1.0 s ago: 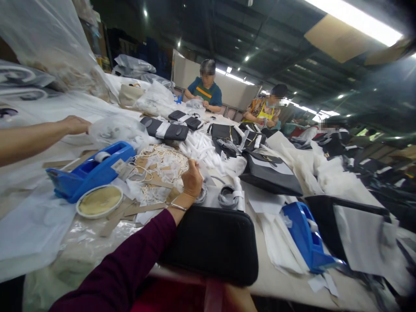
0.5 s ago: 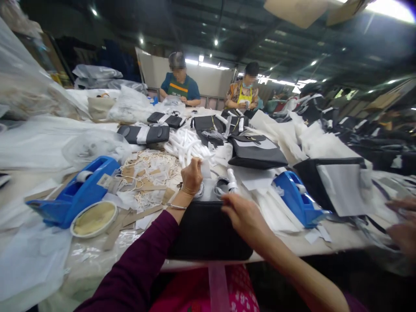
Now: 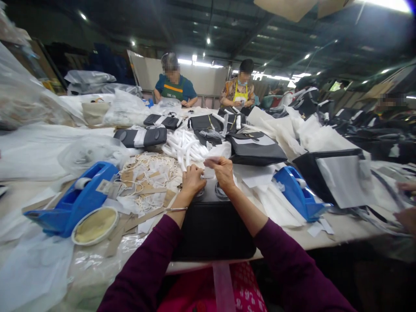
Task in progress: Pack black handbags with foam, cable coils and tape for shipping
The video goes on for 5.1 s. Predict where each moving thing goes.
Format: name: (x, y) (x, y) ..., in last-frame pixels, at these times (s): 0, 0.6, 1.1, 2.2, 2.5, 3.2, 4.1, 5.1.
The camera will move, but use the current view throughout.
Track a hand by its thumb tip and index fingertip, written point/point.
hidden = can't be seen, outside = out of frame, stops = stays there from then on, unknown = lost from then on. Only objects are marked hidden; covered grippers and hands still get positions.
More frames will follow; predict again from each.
translucent white wrapping strip: (209, 173) (208, 211) (208, 219) (213, 217) (214, 230) (214, 243) (211, 232) (212, 224)
left hand: (203, 180)/(203, 176) (201, 180)/(206, 179) (203, 178)/(205, 176) (210, 230)/(221, 223) (212, 239)/(221, 226) (212, 246)/(221, 227) (205, 248)/(214, 245) (209, 246)/(215, 232)
right hand: (207, 161)/(205, 162) (206, 218)/(199, 218) (214, 241)/(201, 234) (211, 264)/(205, 246) (243, 276)/(230, 271) outside (215, 219)/(213, 224) (213, 209)/(211, 211)

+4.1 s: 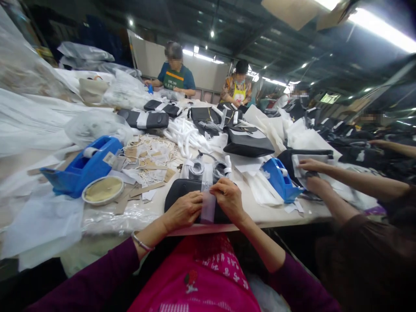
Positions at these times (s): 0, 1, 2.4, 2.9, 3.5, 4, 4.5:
translucent white wrapping strip: (208, 199) (205, 197) (199, 194) (205, 194) (207, 204) (207, 208) (207, 202)
left hand: (202, 211)/(209, 210) (205, 211)/(211, 201) (199, 208)/(209, 200) (205, 209)/(212, 201) (205, 209)/(210, 193) (206, 209)/(210, 198) (205, 207)/(213, 195)
right hand: (212, 189)/(210, 193) (209, 185)/(208, 186) (308, 195)/(309, 198) (295, 195)/(292, 197) (208, 185)/(207, 187) (201, 185)/(204, 187) (213, 166)/(211, 167)

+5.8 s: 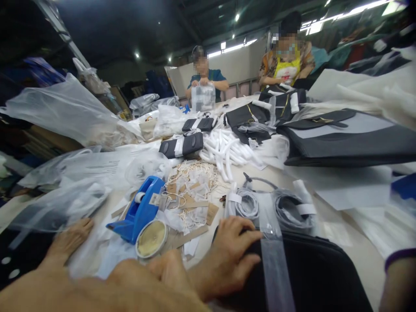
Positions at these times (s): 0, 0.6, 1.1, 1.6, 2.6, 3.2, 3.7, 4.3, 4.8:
brown hang tag with string: hidden hidden hidden hidden (144, 164) (166, 192) (187, 190) (215, 180) (300, 173)
left hand: (253, 253)/(261, 234) (188, 171)/(188, 172) (180, 166)/(181, 167) (186, 156)/(183, 158) (144, 118)/(141, 122) (152, 131)/(149, 138) (152, 131)/(152, 138) (167, 131)/(156, 120) (241, 137)/(230, 130)

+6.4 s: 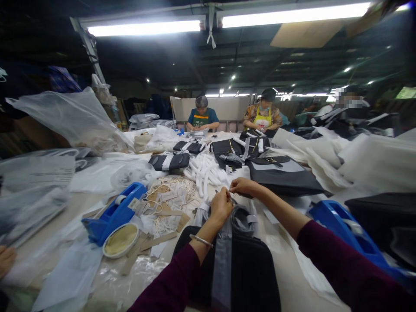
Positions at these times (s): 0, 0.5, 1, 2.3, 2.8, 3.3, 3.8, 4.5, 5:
black handbag with coiled straps: (226, 264) (226, 264) (226, 264) (226, 264) (224, 267) (217, 258) (215, 257) (191, 132) (182, 141)
translucent white wrapping strip: (222, 264) (222, 264) (222, 264) (222, 264) (224, 270) (217, 266) (212, 264) (190, 130) (181, 140)
brown hang tag with string: (233, 192) (232, 192) (231, 195) (245, 183) hidden hidden hidden hidden hidden
left hand: (229, 204)/(230, 199) (225, 196)/(222, 192) (224, 196)/(220, 190) (233, 199)/(235, 196) (199, 236)/(198, 237) unknown
right hand: (230, 194)/(232, 193) (234, 195)/(232, 190) (235, 197)/(234, 198) (245, 189)/(250, 186) (262, 257)/(261, 246) (255, 264)/(250, 263) (259, 273)/(244, 232) (205, 127)/(205, 127) (191, 138)/(192, 139)

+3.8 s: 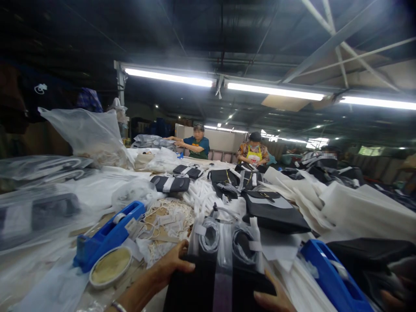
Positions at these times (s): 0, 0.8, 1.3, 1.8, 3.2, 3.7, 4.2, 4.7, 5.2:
black handbag with coiled straps: (221, 282) (197, 160) (186, 165) (194, 158) hidden hidden hidden hidden hidden
black handbag with wrapped handles: (274, 211) (274, 211) (274, 211) (274, 211) (304, 197) (245, 301) (231, 296) (223, 299) (221, 302)
translucent white wrapping strip: (224, 282) (197, 159) (185, 165) (195, 158) hidden hidden hidden hidden hidden
right hand: (261, 302)/(245, 262) (209, 158)/(209, 157) (194, 164)/(194, 165) (181, 174)/(187, 172) (295, 173)/(306, 164) unknown

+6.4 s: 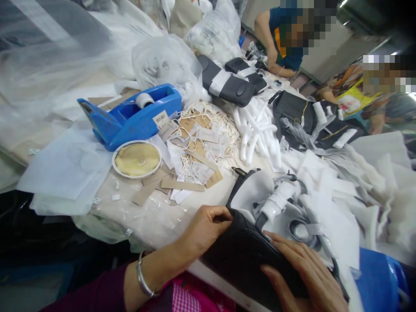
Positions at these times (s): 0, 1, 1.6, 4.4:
black handbag with wrapped handles: (270, 256) (284, 275) (283, 278) (336, 294)
left hand: (243, 225)/(236, 229) (237, 222)/(246, 224) (240, 216)/(244, 221) unknown
right hand: (267, 263)/(271, 248) (267, 281)/(275, 277) (267, 281)/(277, 277) outside/(333, 292)

